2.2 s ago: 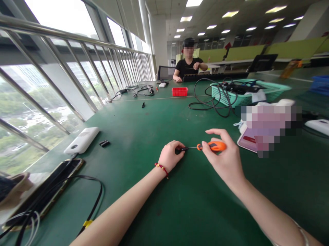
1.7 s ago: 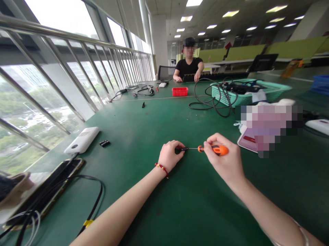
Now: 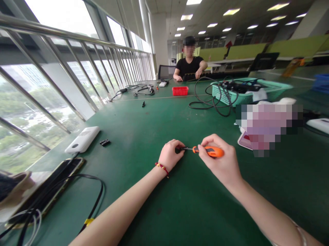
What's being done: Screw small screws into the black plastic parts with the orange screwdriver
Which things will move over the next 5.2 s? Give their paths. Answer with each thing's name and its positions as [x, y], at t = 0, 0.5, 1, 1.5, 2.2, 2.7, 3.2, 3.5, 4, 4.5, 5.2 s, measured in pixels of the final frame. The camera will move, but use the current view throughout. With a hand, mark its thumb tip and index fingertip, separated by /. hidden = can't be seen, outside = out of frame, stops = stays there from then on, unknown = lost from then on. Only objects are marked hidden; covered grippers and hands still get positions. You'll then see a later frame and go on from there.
orange screwdriver: [206, 150] [204, 146] [206, 152] [206, 152] [202, 144] [204, 144] [200, 155] [197, 155] [204, 144] [200, 141] [196, 142]
left hand: [183, 151]/[185, 149] [182, 151]/[185, 149] [183, 151]/[185, 149] [182, 151]/[185, 149] [182, 151]/[185, 149] [182, 151]/[185, 149] [184, 151]/[185, 150] [182, 150]/[184, 148] [182, 149]/[181, 142] [184, 148]/[185, 148] [187, 149]/[188, 149]
right hand: [199, 147]/[204, 149] [201, 148]/[204, 146] [197, 147]/[203, 136] [197, 147]/[202, 140] [198, 148]/[202, 135] [197, 148]/[206, 130] [198, 148]/[199, 136] [191, 155]/[191, 147] [204, 148]/[203, 147] [196, 145]/[192, 144] [191, 150]/[190, 148]

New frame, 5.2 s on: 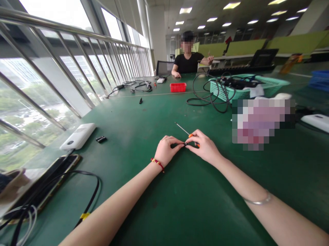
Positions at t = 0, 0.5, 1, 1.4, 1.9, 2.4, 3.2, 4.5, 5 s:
orange screwdriver: [192, 138] [192, 139] [191, 139] [191, 140] [191, 140] [191, 139] [200, 132] [203, 131] [193, 136]
small black plastic clip: hidden hidden hidden hidden hidden hidden hidden [177, 139] [183, 144]
left hand: [183, 145]/[184, 145] [183, 146]/[184, 146] [183, 146]/[184, 147] [181, 148]/[184, 147] [182, 148]/[183, 147] [183, 147]/[182, 147] [183, 147]/[183, 147] [175, 141]/[176, 140] [181, 145]/[182, 144]
right hand: [187, 146]/[186, 144] [187, 147]/[187, 145] [187, 146]/[185, 144] [186, 147]/[186, 146] [186, 146]/[185, 145] [186, 146]/[184, 144] [196, 136]/[192, 135] [196, 137]/[193, 130] [188, 145]/[185, 143]

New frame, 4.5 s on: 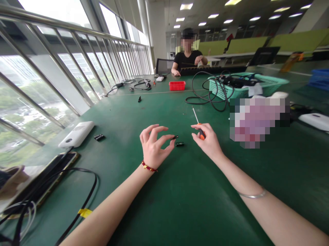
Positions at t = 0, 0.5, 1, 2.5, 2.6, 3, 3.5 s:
orange screwdriver: [200, 129] [189, 135] [190, 136] hidden hidden [207, 128] [207, 128]
small black plastic clip: [174, 137] [180, 142] [182, 138] hidden hidden hidden hidden
left hand: [172, 139]/[173, 139] [178, 143]/[178, 142] [171, 141]/[171, 145] [180, 148]/[180, 148] [181, 149]/[181, 148] [179, 150]/[180, 150] [177, 149]/[178, 148]
right hand: [193, 135]/[190, 129] [185, 143]/[181, 142] [184, 141]/[184, 142] unknown

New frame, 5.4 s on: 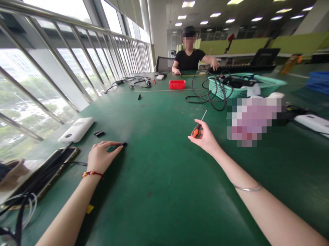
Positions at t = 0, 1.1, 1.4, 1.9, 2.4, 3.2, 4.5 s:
orange screwdriver: [198, 127] [201, 134] [200, 135] [198, 137] [198, 143] [195, 144] [195, 144]
black plastic part: [123, 144] [178, 143] stops
left hand: [123, 147]/[120, 145] [179, 144]/[180, 144] stops
right hand: [189, 137]/[194, 121] [194, 131]/[201, 134] [193, 132]/[199, 135] [190, 135]/[197, 137] [189, 139]/[195, 134] [186, 143]/[191, 138] [188, 143]/[194, 137]

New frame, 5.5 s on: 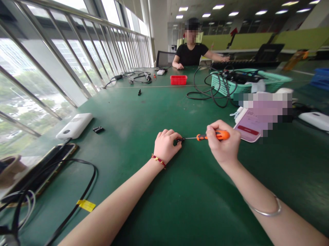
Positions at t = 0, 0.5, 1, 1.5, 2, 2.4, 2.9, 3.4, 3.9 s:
orange screwdriver: [210, 136] [205, 134] [211, 134] [210, 133] [210, 132] [207, 129] [206, 133] [208, 131] [208, 131]
right hand: [208, 127]/[209, 136] [202, 129]/[208, 127] [209, 125]/[211, 130] [209, 125]/[211, 131] [207, 125]/[210, 130] [203, 128]/[213, 117] [200, 131]/[207, 125] [202, 126]/[209, 130] [203, 126]/[209, 130]

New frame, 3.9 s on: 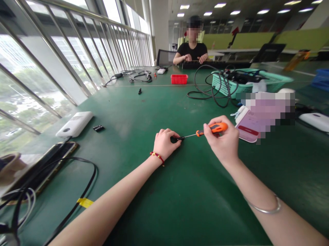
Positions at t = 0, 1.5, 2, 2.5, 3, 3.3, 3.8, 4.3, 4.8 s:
orange screwdriver: [209, 131] [204, 129] [205, 132] [208, 126] [187, 133] stops
right hand: [204, 126]/[210, 129] [198, 131]/[206, 120] [198, 131]/[203, 125] [204, 124]/[204, 127] [185, 142]/[184, 137] [186, 140]/[184, 138] stops

